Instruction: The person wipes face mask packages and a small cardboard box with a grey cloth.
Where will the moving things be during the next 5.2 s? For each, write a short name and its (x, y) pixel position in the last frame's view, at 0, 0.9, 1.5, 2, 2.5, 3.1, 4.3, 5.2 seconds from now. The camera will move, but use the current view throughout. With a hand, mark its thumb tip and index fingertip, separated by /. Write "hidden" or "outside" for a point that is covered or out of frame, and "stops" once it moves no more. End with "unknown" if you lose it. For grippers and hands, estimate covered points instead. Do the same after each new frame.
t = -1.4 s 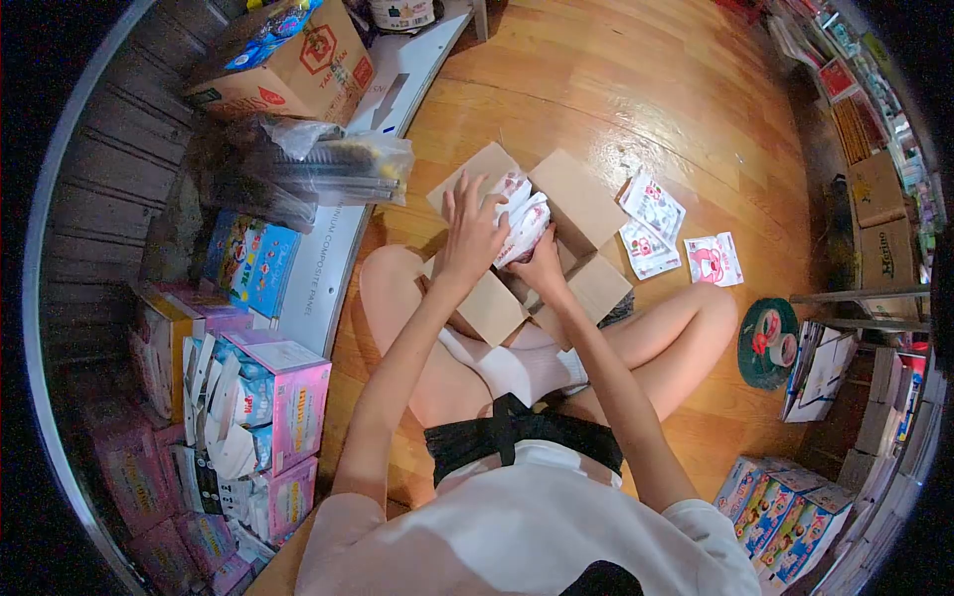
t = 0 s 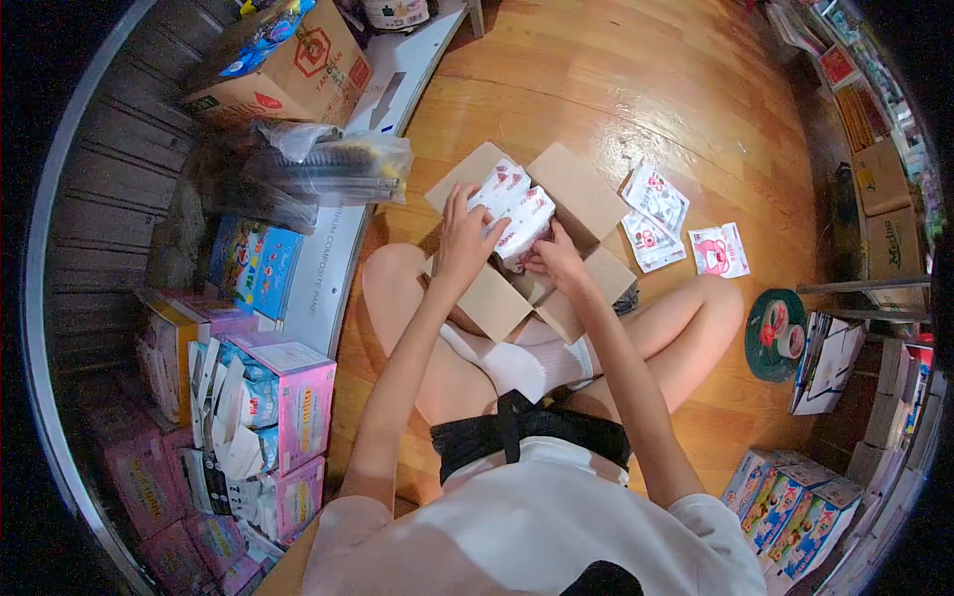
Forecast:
pink bear face mask package: (656, 195) (656, 195) (655, 187) (694, 149) (524, 241) (528, 243) (525, 237) (521, 232)
white cartoon face mask package: (653, 241) (653, 241) (653, 241) (653, 241) (653, 241) (653, 241) (635, 219) (531, 265)
left hand: (507, 225)/(485, 226) (534, 261)/(543, 245) (535, 260)/(533, 243) (530, 268)/(531, 245) (489, 278)/(481, 247) (548, 288)/(547, 285) (542, 280)/(534, 253) (496, 302)/(496, 283)
right hand: (533, 247)/(540, 220) (530, 234)/(544, 214) (659, 197)/(679, 170) (717, 155)/(710, 146) (552, 229)/(548, 223) (569, 226)/(568, 221) (638, 246)/(626, 214) (549, 244)/(546, 244)

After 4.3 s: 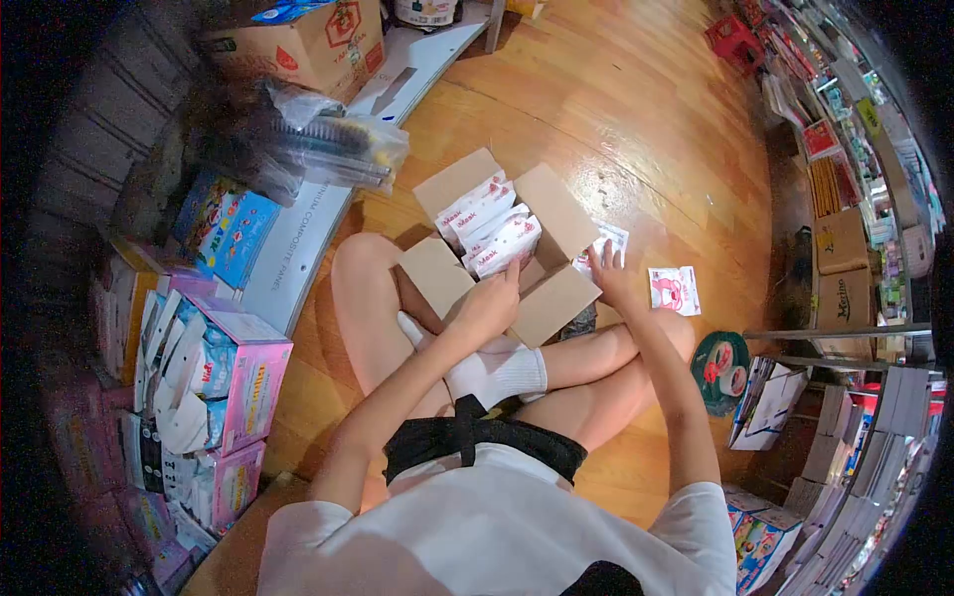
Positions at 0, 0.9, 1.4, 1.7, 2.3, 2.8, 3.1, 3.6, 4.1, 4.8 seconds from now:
white cartoon face mask package: (604, 249) (508, 274) hidden hidden hidden hidden hidden hidden hidden hidden
pink bear face mask package: (674, 291) (674, 291) (674, 291) (674, 291) (667, 270) (539, 259) (530, 277) (522, 283) stops
left hand: (514, 290)/(509, 264) (474, 302)/(477, 283) (528, 288)/(528, 289) (542, 278)/(534, 292) (537, 268)/(525, 285) (501, 240)/(521, 265) (482, 249)/(502, 265) (449, 244)/(447, 225) (501, 272)/(507, 244) (471, 250)/(464, 245)
right hand: (600, 274)/(594, 244) (526, 258)/(522, 257) (630, 229)/(631, 204) (682, 282)/(707, 273) (689, 262)/(689, 251) (585, 231)/(563, 227) (566, 255)/(544, 253) (526, 255)/(521, 245) (543, 229)/(529, 204) (527, 212)/(517, 198)

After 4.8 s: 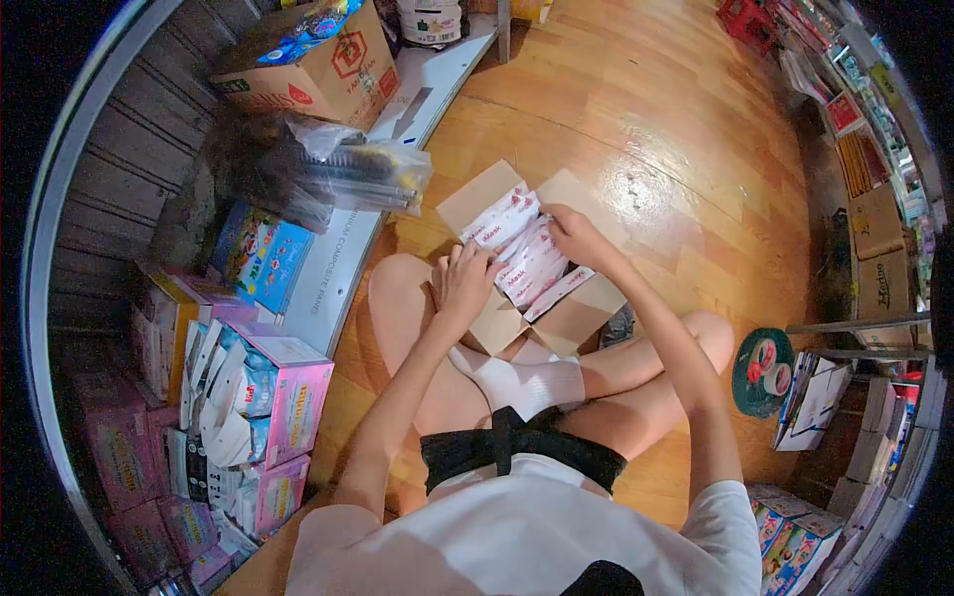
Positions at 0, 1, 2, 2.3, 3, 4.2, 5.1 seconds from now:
small pink cardboard box: (526, 265) (526, 265) (526, 265) (526, 265) (526, 265) (526, 265) (541, 243)
bunch of pink and white face mask packages: (519, 249) (519, 247) (523, 256) (525, 249) (518, 251) (517, 242) (537, 230)
left hand: (500, 265)/(493, 261) (490, 253)/(479, 249) (483, 249)/(474, 241) (535, 278)/(521, 232) (511, 279)/(499, 246) (551, 288)/(553, 243) (470, 248)/(465, 240)
right hand: (552, 223)/(541, 210) (535, 205)/(533, 193) (521, 214)/(512, 203) (557, 201)/(550, 180) (559, 267)/(538, 237) (626, 303)/(646, 279) (585, 307)/(578, 298)

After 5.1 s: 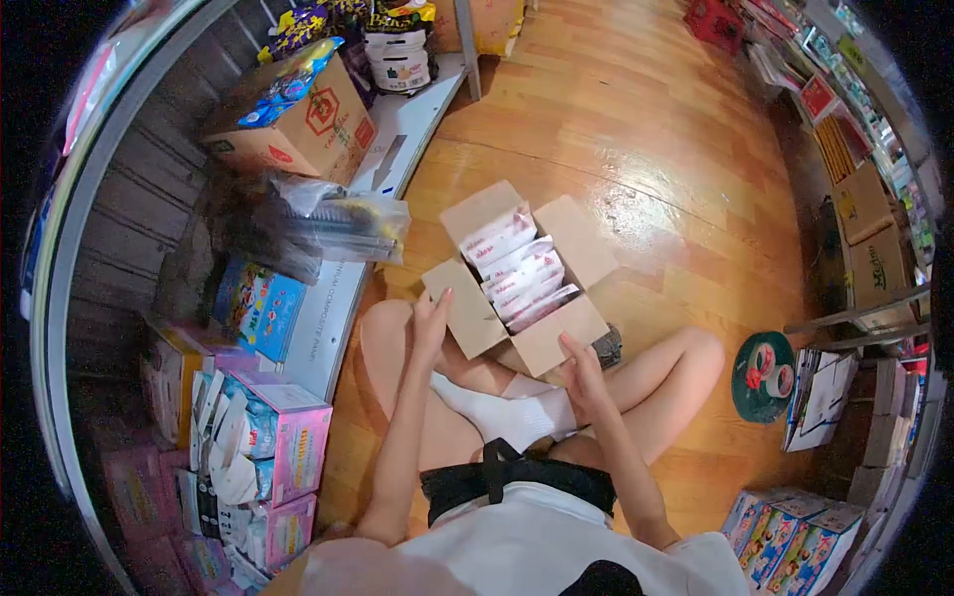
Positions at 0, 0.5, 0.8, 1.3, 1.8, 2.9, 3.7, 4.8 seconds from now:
bunch of pink and white face mask packages: (516, 267) (516, 267) (516, 267) (516, 267) (516, 267) (511, 283) (516, 252) (697, 211)
left hand: (451, 291)/(446, 283) (468, 294)/(456, 271) (481, 307)/(463, 281) (491, 308)/(469, 277) (464, 248)/(440, 218) (499, 298)/(491, 290) (466, 349)/(382, 308) (441, 362)/(420, 314)
right hand: (566, 338)/(559, 330) (580, 320)/(572, 327) (583, 236)/(587, 233) (555, 258)/(547, 231) (553, 305)/(537, 233) (524, 289)/(519, 274) (540, 274)/(547, 259) (711, 229)/(699, 218)

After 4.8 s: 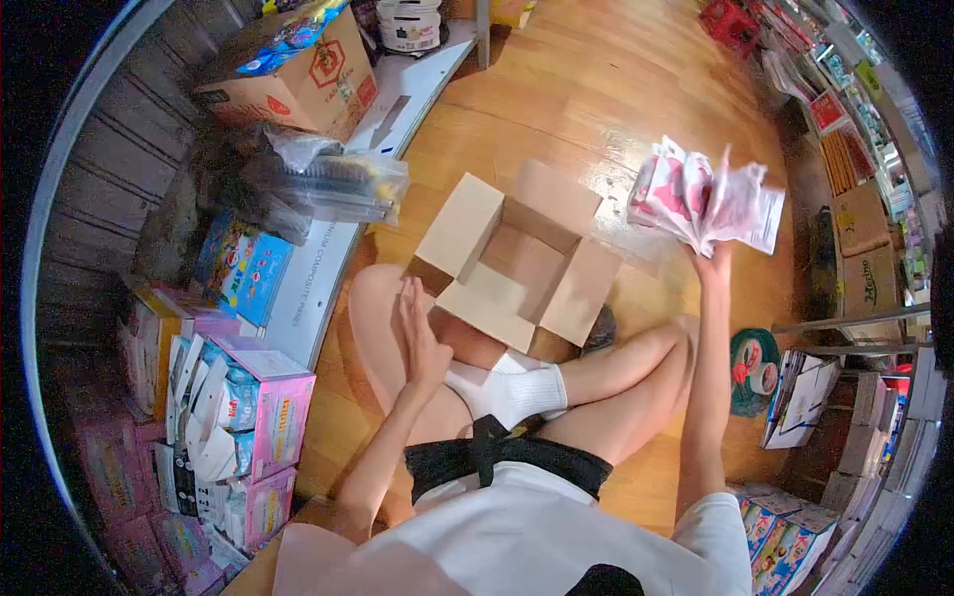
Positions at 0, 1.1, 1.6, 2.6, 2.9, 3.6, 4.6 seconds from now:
small pink cardboard box: (517, 264) (532, 268) (515, 274) (513, 278) stops
bunch of pink and white face mask packages: (704, 201) (682, 248) stops
left hand: (434, 331)/(416, 280) (493, 256)/(481, 231) (474, 264)/(469, 225) (498, 215)/(513, 190) (499, 270)/(506, 248) (485, 256)/(489, 211) (478, 237)/(473, 215)
right hand: (716, 221)/(703, 208) (604, 296)/(594, 287) (539, 282)/(563, 262) (553, 278)/(556, 257) (541, 278)/(548, 250) (539, 266)/(534, 221) (541, 242)/(539, 220)

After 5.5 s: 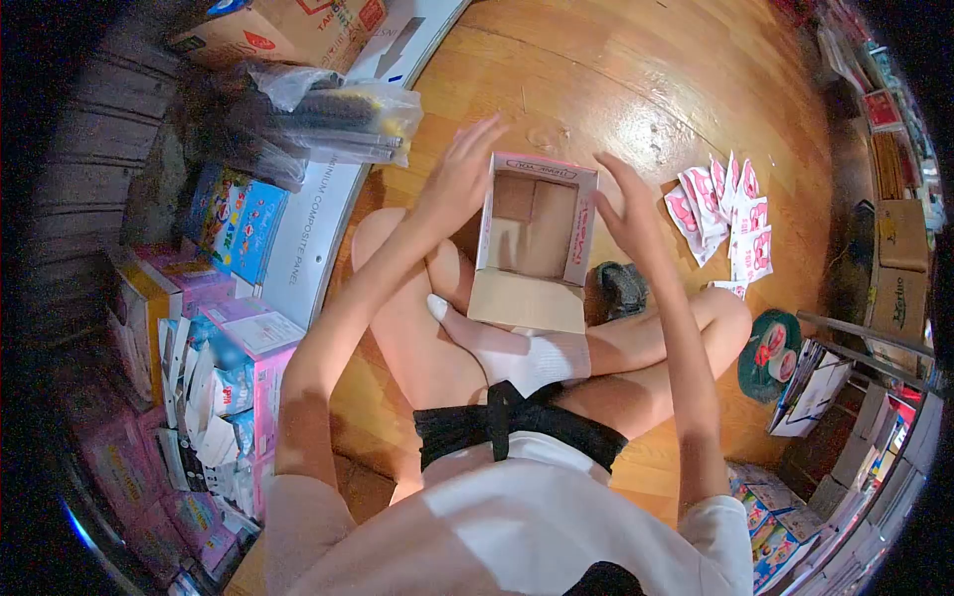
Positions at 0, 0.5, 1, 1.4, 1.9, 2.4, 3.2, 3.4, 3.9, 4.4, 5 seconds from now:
small pink cardboard box: (535, 228) (541, 219) (536, 220) (536, 219) (534, 218) (540, 94) (527, 148) stops
pink bear face mask package: (730, 288) (730, 288) (730, 288) (730, 288) (730, 288) (730, 288) (728, 297) (733, 295) (603, 284) (454, 298) (499, 345)
grey cloth: (623, 289) (623, 289) (623, 289) (623, 289) (623, 289) (623, 289) (623, 289) (623, 289) (614, 283) (603, 276) (549, 299)
left hand: (485, 169)/(507, 127) (486, 273)/(489, 239) (496, 281)/(507, 246) (482, 274)/(496, 270) (478, 275)/(489, 267) (506, 314)/(481, 267) (521, 148)/(520, 145) (503, 219)/(512, 195) (581, 298)/(584, 274) (418, 332)/(436, 298) (439, 320)/(487, 263)
right hand: (597, 198)/(603, 155) (595, 289)/(602, 277) (547, 297)/(549, 256) (560, 288)/(543, 274) (565, 284)/(556, 280) (563, 151)/(554, 122) (729, 291)/(745, 280) (724, 301)/(740, 292) (623, 334)/(620, 319) (609, 286)/(607, 266) (536, 323)/(550, 268)

